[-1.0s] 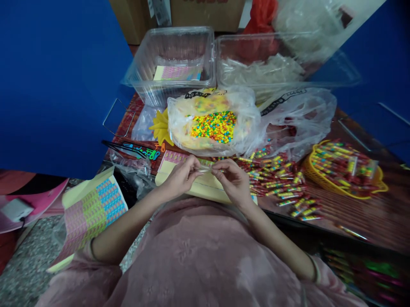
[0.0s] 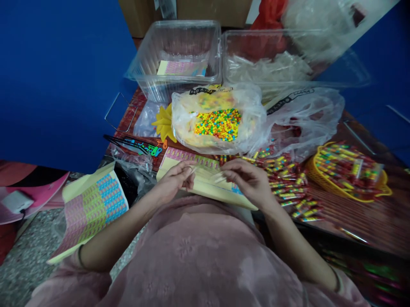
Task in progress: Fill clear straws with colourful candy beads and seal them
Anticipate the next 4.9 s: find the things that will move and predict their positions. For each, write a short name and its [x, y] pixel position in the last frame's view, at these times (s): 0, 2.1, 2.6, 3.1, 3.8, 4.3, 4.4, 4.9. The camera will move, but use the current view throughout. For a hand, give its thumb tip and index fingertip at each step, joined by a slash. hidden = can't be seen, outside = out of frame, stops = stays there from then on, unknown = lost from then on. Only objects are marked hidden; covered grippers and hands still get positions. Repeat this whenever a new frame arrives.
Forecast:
bunch of clear straws: [191, 171] hidden hidden [188, 169] [186, 178] [183, 181] [182, 180] [187, 179]
right hand: [225, 172]/[220, 172] [209, 166]/[209, 162] [205, 166]/[208, 163] [214, 168]/[209, 166] [216, 174]/[214, 172] [208, 173]/[204, 172] [208, 174]/[204, 173] [200, 179]/[199, 179]

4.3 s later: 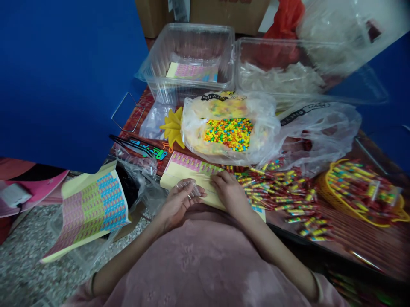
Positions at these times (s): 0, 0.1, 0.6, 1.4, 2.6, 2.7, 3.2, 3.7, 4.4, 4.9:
bunch of clear straws: [189, 188] [188, 188] [193, 187] [181, 186] [212, 182] [218, 185] [230, 199] [233, 168] [219, 165] [219, 126]
empty clear straw: hidden hidden hidden hidden [295, 216] [280, 240] hidden hidden hidden hidden
left hand: [196, 184]/[195, 183] [195, 185]/[193, 182] [204, 188]/[200, 184] [187, 182]/[185, 181] [227, 186]/[217, 180] [230, 189]/[222, 179] [240, 201]/[237, 192] [257, 180]/[243, 170] [246, 181]/[245, 174] [215, 129]/[220, 126]
right hand: [213, 182]/[209, 179] [214, 182]/[209, 181] [207, 188]/[206, 187] [206, 178]/[196, 175] [301, 217]/[296, 213] [295, 241]/[290, 237] unknown

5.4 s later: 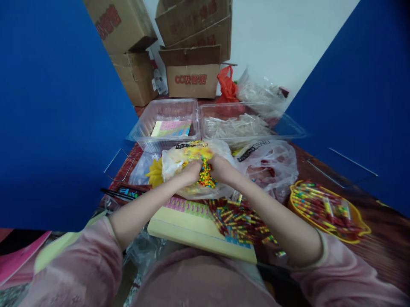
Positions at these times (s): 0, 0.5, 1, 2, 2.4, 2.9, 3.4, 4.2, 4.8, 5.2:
bunch of clear straws: [201, 169] [195, 169] [199, 168] [197, 167] [195, 167] [196, 166] [197, 167] [193, 168] [192, 168] [190, 168]
left hand: [196, 173]/[204, 169] [188, 170]/[195, 168] [194, 173]/[201, 164] [195, 172]/[200, 162] [199, 170]/[206, 163] [199, 169]/[203, 162] [201, 169]/[204, 161] [198, 170]/[195, 164] stops
right hand: [213, 171]/[208, 169] [217, 169]/[210, 168] [207, 169]/[197, 163] [201, 166]/[195, 161] [197, 167]/[190, 165] [200, 167]/[191, 165] [197, 166]/[192, 163] [204, 167]/[201, 169] [196, 164]/[198, 162] [202, 167]/[201, 164]

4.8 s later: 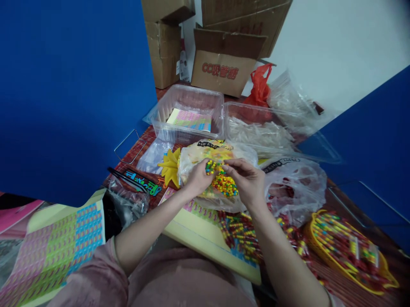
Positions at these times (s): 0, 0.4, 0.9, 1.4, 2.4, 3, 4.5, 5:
left hand: [217, 172]/[215, 166] [222, 170]/[218, 166] [223, 177]/[221, 170] [218, 183]/[227, 174] [227, 181]/[225, 166] [231, 175]/[226, 171] [229, 179]/[223, 176] [228, 179]/[220, 177]
right hand: [223, 166]/[224, 163] [230, 171]/[229, 167] [222, 171]/[218, 164] [216, 176]/[205, 169] [215, 171]/[213, 169] [224, 164]/[214, 161] [221, 171]/[213, 168] [216, 172]/[216, 174]

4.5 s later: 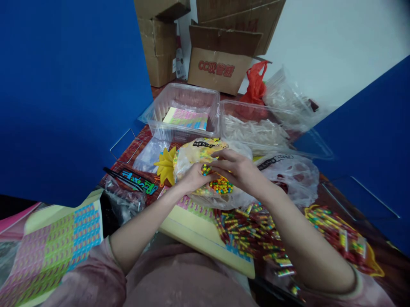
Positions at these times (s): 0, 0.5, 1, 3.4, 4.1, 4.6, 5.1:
bunch of clear straws: [206, 170] [206, 170] [204, 168] hidden hidden [216, 171] [211, 174]
right hand: [215, 168]/[207, 166] [211, 169]/[211, 171] [220, 166]/[213, 163] [225, 167]/[220, 160] [226, 174]/[220, 165] [230, 176]/[224, 172] [232, 175]/[226, 173]

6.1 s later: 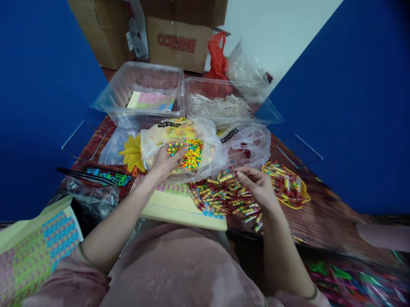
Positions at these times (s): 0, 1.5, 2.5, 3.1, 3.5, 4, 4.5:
candy-filled straw: hidden hidden [189, 149] [207, 166] hidden hidden hidden
left hand: [192, 149]/[188, 147] [190, 151]/[190, 150] [193, 158]/[183, 152] [190, 147]/[183, 148] [191, 148]/[183, 144] [193, 153]/[190, 148] [191, 154]/[191, 150]
right hand: [236, 173]/[233, 171] [213, 149]/[208, 143] [196, 153]/[187, 151] [213, 167]/[211, 165] [231, 158]/[229, 157] [233, 151]/[230, 151] [194, 143]/[194, 140]

